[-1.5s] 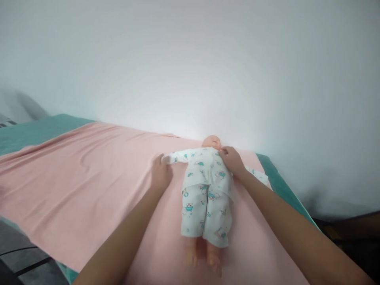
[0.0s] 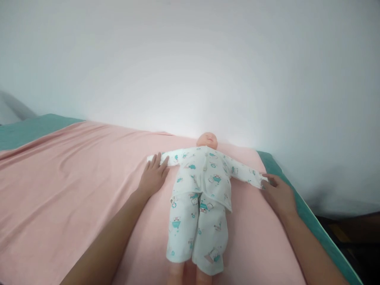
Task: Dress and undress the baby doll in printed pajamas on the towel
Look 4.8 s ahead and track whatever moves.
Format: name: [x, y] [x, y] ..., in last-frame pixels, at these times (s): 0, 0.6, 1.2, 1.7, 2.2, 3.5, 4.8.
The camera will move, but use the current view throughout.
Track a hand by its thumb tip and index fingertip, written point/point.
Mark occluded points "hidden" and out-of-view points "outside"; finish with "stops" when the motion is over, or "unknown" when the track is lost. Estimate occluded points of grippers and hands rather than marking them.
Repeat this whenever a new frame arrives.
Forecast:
white pajama pants with teal print: [198, 229] [198, 229] [198, 229] [198, 229] [198, 229] [196, 216] [192, 234]
left hand: [167, 169]/[168, 157] [169, 173]/[171, 163] [189, 193]/[192, 185] [175, 195]/[183, 187] [170, 198]/[169, 200] [167, 239]/[169, 235] outside
right hand: [265, 180]/[263, 174] [274, 179]/[270, 173] [204, 191]/[199, 179] [205, 196]/[195, 193] [230, 214]/[226, 199] [189, 254]/[185, 243] outside

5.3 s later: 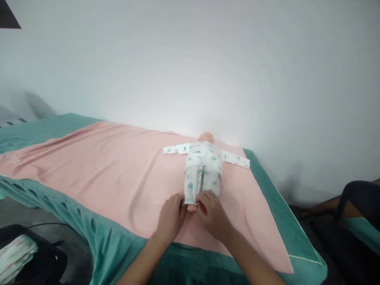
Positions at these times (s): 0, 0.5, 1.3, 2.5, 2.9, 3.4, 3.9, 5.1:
white pajama pants with teal print: [201, 182] [201, 183] [204, 177] [204, 184] [203, 184] [202, 186] [203, 186] [203, 191]
left hand: [184, 203]/[185, 203] [181, 207]/[183, 208] [208, 197]/[211, 189] [202, 205]/[207, 206] [205, 212]/[212, 206] [196, 210]/[201, 199] [188, 204]/[187, 197] [183, 158]/[186, 159]
right hand: [202, 204]/[199, 207] [203, 207]/[200, 211] [217, 197]/[212, 193] [223, 212]/[222, 211] [217, 217]/[214, 214] [215, 220]/[214, 212] [203, 214]/[202, 200] unknown

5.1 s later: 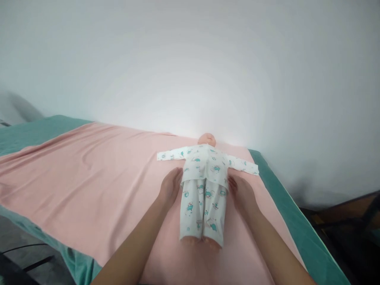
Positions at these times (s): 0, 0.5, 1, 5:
baby doll: [205, 177] [208, 172] [208, 169] [209, 167]
white pajama top with teal print: [206, 164] [209, 159] [209, 156] [212, 155]
white pajama pants with teal print: [204, 211] [207, 210] [206, 201] [207, 192]

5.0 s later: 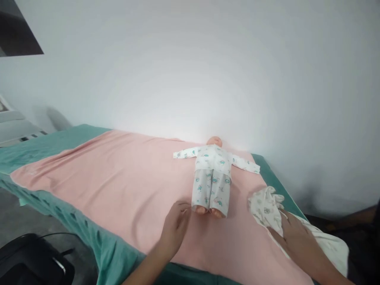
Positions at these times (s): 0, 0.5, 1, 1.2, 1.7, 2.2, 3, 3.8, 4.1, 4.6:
white pajama top with teal print: [214, 158] [214, 158] [214, 165] [215, 166] [214, 166] [214, 166] [215, 163] [234, 163] [236, 174] [237, 169]
cream printed baby garment: [291, 229] [253, 197] stops
left hand: [187, 212]/[192, 209] [205, 160]/[208, 154] [212, 145]/[216, 146] [213, 146]/[217, 145] [214, 147]/[218, 146] [215, 148]/[220, 148] [219, 149]/[218, 152] [189, 145]/[185, 149] [201, 150]/[199, 146] [189, 150]/[188, 151]
right hand: [273, 223]/[275, 206] [234, 158]/[239, 148] [217, 145]/[216, 147] [217, 146]/[215, 145] [217, 147]/[215, 145] [219, 148]/[217, 145] [221, 147]/[219, 148] [234, 149]/[240, 155] [226, 157]/[224, 147] [237, 156]/[235, 149]

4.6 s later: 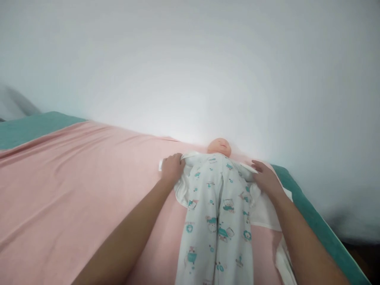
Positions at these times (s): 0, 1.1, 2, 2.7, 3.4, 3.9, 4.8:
baby doll: [218, 192] [222, 192] [224, 196] [217, 200] [207, 192] [204, 195] [212, 196]
white pajama top with teal print: [255, 194] [190, 184] [252, 200] [253, 203] [249, 198] [250, 200] [255, 196]
white pajama pants with teal print: [217, 223] [217, 223] [217, 223] [217, 223] [217, 223] [217, 223] [216, 233]
left hand: [182, 159]/[182, 159] [179, 163]/[185, 157] [187, 168]/[192, 155] [246, 178]/[246, 174] [241, 167]/[239, 161] [246, 179]/[243, 170] [217, 165]/[216, 160]
right hand: [257, 174]/[253, 160] [202, 158]/[200, 156] [246, 174]/[241, 166] [259, 180]/[255, 170] [273, 183]/[266, 172] [275, 181]/[274, 176] [227, 181]/[229, 164]

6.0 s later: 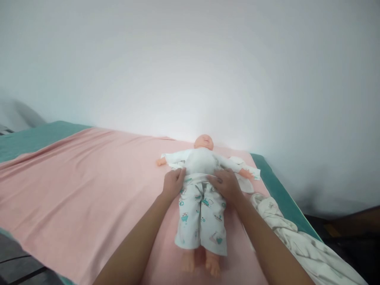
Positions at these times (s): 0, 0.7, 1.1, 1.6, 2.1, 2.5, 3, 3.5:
baby doll: [202, 177] [202, 170] [200, 170] [201, 190] stops
white pajama pants with teal print: [201, 215] [200, 201] [197, 198] [202, 208] [199, 218] [197, 251] outside hidden
left hand: [184, 169]/[180, 180] [185, 173]/[186, 166] [181, 172]/[183, 170] [187, 205]/[188, 192] [183, 207]/[191, 199] [188, 241]/[193, 238] outside/[166, 273] unknown
right hand: [209, 176]/[219, 184] [212, 188]/[212, 176] [209, 183]/[219, 189] [214, 194]/[211, 193] [203, 257]/[207, 229] [207, 258]/[209, 240] outside unknown

